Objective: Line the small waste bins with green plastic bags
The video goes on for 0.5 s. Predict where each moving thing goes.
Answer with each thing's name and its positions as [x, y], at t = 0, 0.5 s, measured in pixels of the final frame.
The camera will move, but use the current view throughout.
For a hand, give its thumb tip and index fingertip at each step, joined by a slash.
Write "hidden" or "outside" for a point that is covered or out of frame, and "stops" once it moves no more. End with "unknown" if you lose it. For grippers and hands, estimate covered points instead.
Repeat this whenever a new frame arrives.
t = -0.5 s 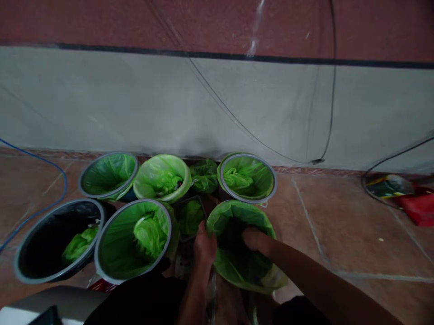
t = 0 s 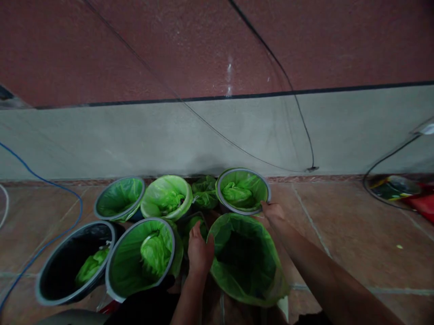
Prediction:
grey plastic bin rim ring: [243, 190] [246, 211]
left hand: [208, 235]/[200, 222] [202, 209]/[197, 204]
right hand: [263, 202]/[266, 211] [281, 216]/[277, 220]

